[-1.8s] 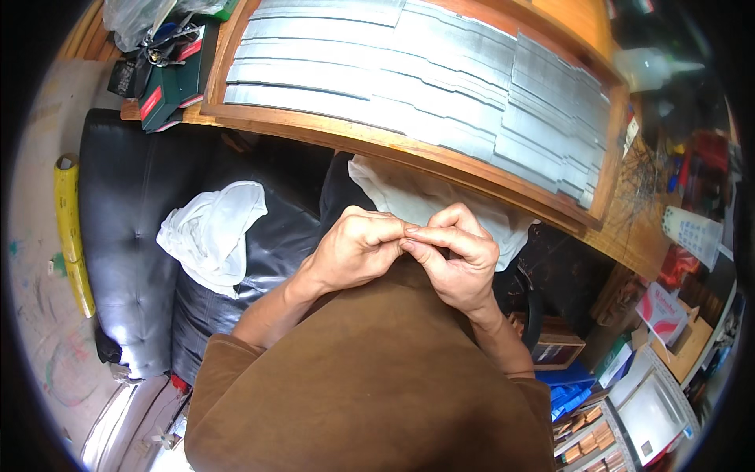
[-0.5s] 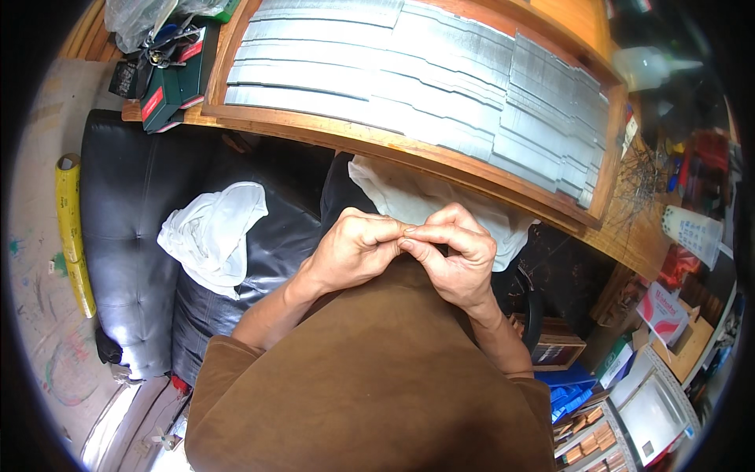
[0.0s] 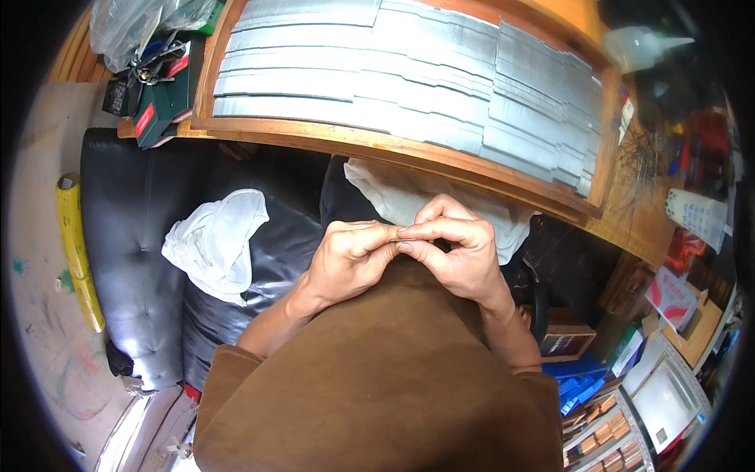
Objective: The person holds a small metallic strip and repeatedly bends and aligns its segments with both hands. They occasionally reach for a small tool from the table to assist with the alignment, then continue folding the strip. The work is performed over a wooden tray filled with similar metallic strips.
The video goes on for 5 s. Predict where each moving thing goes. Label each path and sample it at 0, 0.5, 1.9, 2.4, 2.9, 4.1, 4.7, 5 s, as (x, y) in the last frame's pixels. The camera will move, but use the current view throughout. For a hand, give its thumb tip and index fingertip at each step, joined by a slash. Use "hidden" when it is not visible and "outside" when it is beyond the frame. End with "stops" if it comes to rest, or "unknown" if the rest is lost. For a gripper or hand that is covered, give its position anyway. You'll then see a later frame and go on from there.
right hand: (401, 247)/(402, 234) (397, 248)/(400, 237) (395, 249)/(399, 235) (400, 245)/(406, 234) (406, 240)/(412, 228) (406, 241)/(416, 233) stops

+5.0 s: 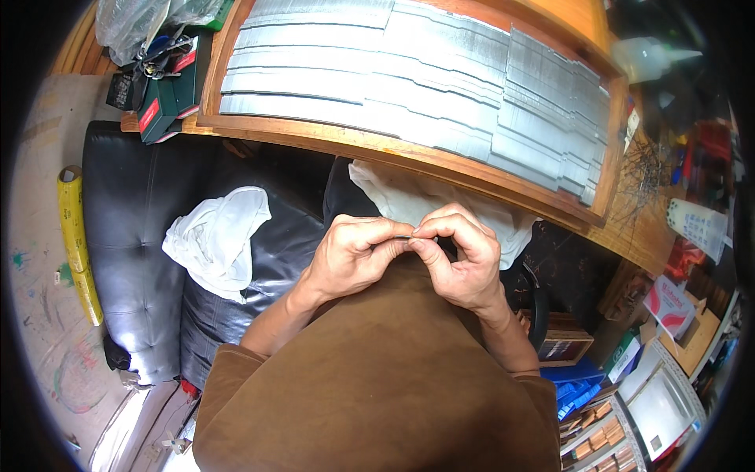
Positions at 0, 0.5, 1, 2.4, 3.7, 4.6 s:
stack of gray metal strips: (403, 238) (403, 239) (425, 233) (408, 230) (450, 241) (440, 244)
left hand: (410, 245)/(416, 232) (413, 247)/(419, 233) (425, 236)/(430, 229) (410, 212)/(419, 196) (467, 231)/(465, 227) (461, 221)/(461, 222)
right hand: (414, 240)/(423, 235) (417, 238)/(425, 236) (672, 247)/(674, 242) (419, 297)/(421, 285) (419, 305)/(422, 294) (457, 203)/(447, 198)

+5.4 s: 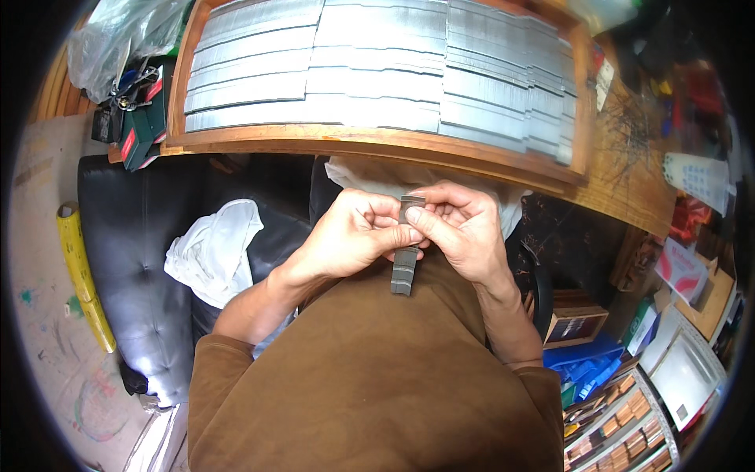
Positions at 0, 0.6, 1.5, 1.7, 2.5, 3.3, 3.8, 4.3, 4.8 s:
stack of gray metal strips: (407, 245) (406, 254) (401, 241) (403, 218) (396, 225) (395, 255) stops
left hand: (421, 231)/(426, 230) (420, 230)/(426, 229) (412, 235)/(417, 234) (410, 233)/(415, 225) (399, 233)/(408, 216) (409, 235)/(413, 238) (409, 236)/(410, 241) (410, 234)/(414, 237) (411, 232)/(417, 232)
right hand: (413, 212)/(407, 198) (413, 209)/(408, 200) (403, 219)/(401, 206) (400, 223)/(398, 210) (396, 232)/(401, 221) (409, 218)/(402, 203) (404, 220)/(404, 205) (404, 217)/(406, 203) (408, 214)/(408, 201)

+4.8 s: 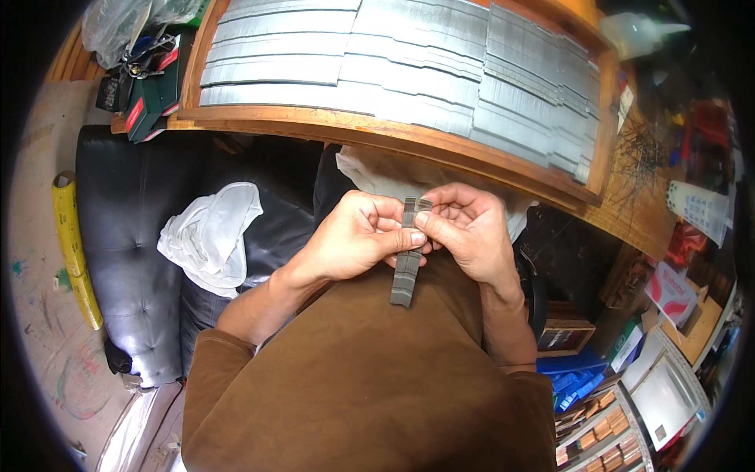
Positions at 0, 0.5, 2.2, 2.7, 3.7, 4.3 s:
stack of gray metal strips: (408, 254) (406, 257) (419, 238) (440, 253) (443, 228) (432, 257)
small bundle of gray metal strips: hidden (417, 258) (608, 242) (458, 262) hidden hidden
left hand: (424, 232)/(428, 233) (425, 237)/(428, 240) (434, 222)/(437, 218) (461, 239)/(463, 240) (462, 204)/(459, 205) (448, 235)/(452, 233)
right hand: (421, 214)/(422, 201) (422, 215)/(419, 212) (644, 223)/(638, 219) (487, 225)/(479, 220) (420, 289)/(423, 279) (447, 215)/(442, 196)

